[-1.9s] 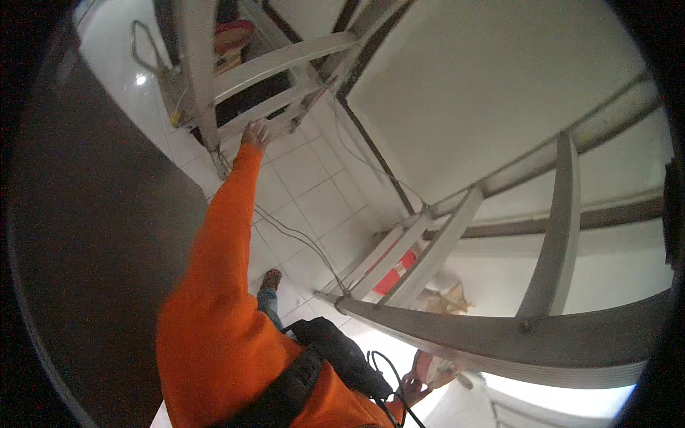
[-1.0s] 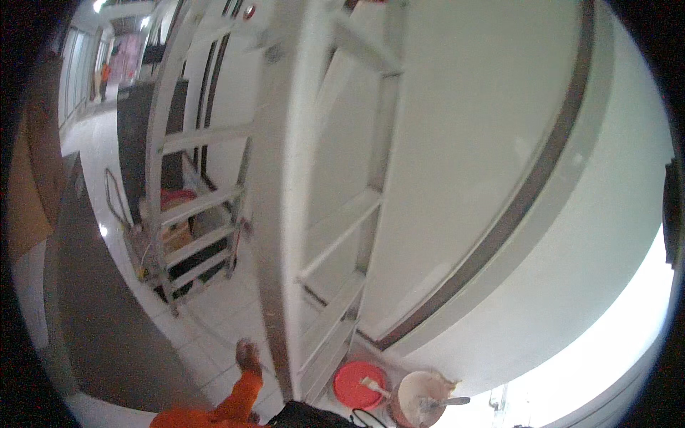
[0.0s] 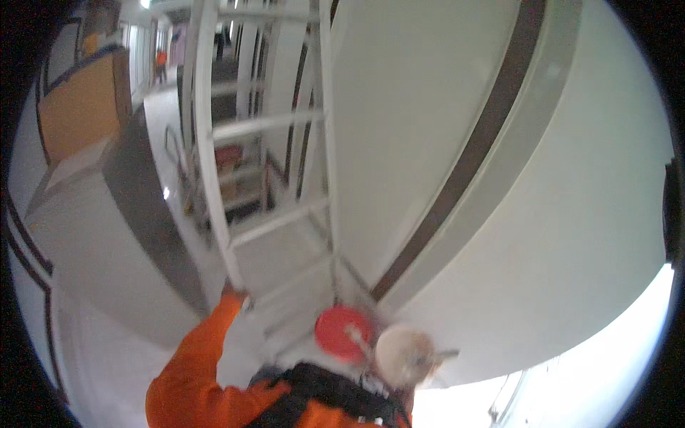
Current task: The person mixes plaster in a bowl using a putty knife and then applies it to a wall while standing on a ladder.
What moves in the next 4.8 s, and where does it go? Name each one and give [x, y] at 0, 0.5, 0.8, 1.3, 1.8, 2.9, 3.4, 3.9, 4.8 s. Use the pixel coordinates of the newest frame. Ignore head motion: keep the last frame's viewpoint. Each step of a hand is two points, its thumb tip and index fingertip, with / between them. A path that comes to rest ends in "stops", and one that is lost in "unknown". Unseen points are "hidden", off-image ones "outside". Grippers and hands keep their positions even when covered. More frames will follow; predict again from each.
pink plastic bowl of plaster: [405, 356] [415, 338] [416, 328] [412, 317] [418, 265] [400, 204] [393, 123] [377, 52] outside
plaster-coated putty knife: [436, 357] [441, 336] [443, 324] [439, 312] [444, 253] [426, 180] [412, 91] [388, 25] hidden
flat red plastic scraper: hidden hidden hidden hidden hidden hidden hidden [371, 76] outside
left hand: [252, 287]/[233, 271] [257, 270]/[231, 263] [255, 272]/[232, 267] [215, 247]/[215, 247] outside [213, 78]/[212, 80] unknown
right hand: [413, 364]/[409, 357] [414, 367]/[413, 362] [416, 359]/[411, 354] [410, 346]/[410, 341] [406, 265]/[404, 262] [422, 223]/[419, 224] [430, 126]/[423, 131] [419, 42]/[405, 55] outside

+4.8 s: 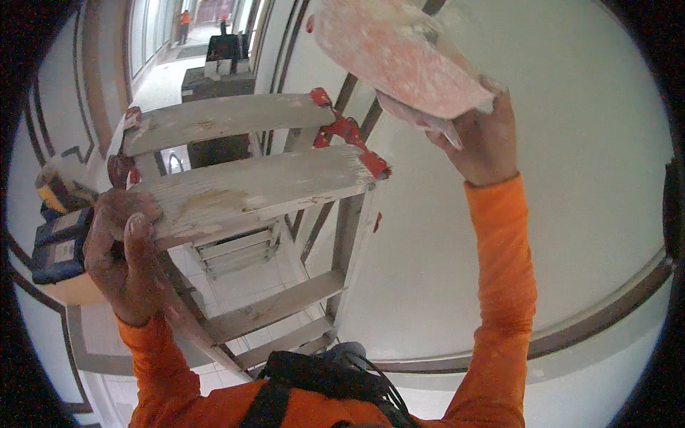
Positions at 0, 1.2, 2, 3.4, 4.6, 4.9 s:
pink plastic bowl of plaster: [401, 53] [246, 80] [316, 57] [322, 39] [323, 48] [322, 68]
plaster-coated putty knife: hidden [259, 38] [325, 21] [341, 23] [407, 32] [395, 11]
flat red plastic scraper: [420, 119] [345, 136] [456, 83] outside outside outside
left hand: [133, 213]/[137, 238] [148, 109]/[160, 120] [276, 1]/[275, 23] outside [297, 16]/[302, 4] [284, 25]/[289, 17]
right hand: [495, 76]/[446, 63] [341, 83]/[316, 87] [458, 63]/[447, 48] outside outside/[394, 1] outside

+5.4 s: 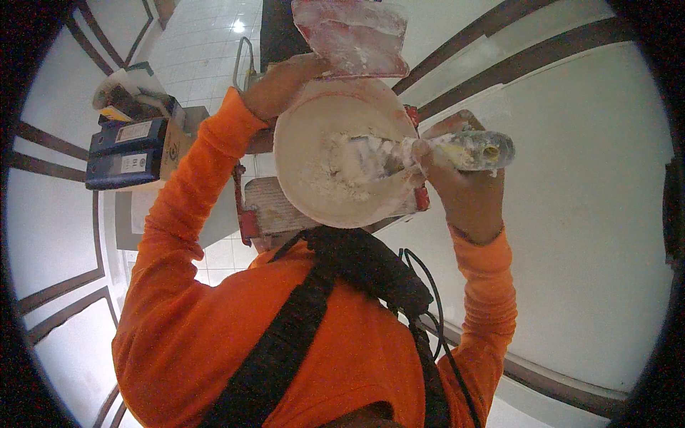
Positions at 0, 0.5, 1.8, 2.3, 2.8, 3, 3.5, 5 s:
plaster-coated putty knife: [426, 153] [402, 159] [387, 190] [398, 184] [387, 166] [400, 200] [367, 198] [403, 180]
left hand: [320, 81]/[333, 67] [323, 83]/[336, 65] [334, 78]/[349, 70] [331, 77]/[346, 69] [326, 88]/[340, 66] [328, 90]/[344, 64] [325, 89]/[338, 65] [334, 84]/[349, 70]
right hand: [410, 157]/[424, 145] [402, 186]/[406, 142] [387, 208]/[379, 168] [405, 221]/[386, 190] [405, 199]/[395, 164] [399, 214]/[392, 182] [381, 198]/[377, 163] [392, 194]/[401, 176]

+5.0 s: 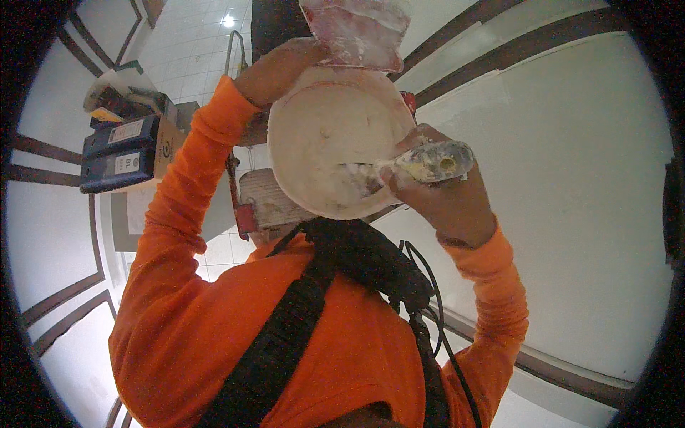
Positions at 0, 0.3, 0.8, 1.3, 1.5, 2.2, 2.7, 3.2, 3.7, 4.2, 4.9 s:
plaster-coated putty knife: [401, 168] [389, 154] [393, 209] [391, 197] [387, 180] [397, 115] [400, 136] [396, 146] [362, 188] [392, 197] [385, 145]
right hand: [391, 183]/[399, 164] [393, 173]/[393, 143] [403, 210]/[395, 182] [400, 208]/[398, 174] [398, 197]/[397, 160] [401, 148]/[399, 111] [405, 155]/[407, 122] [384, 151]/[393, 141] [379, 210]/[369, 168] [393, 225]/[374, 182] [386, 175]/[384, 138]

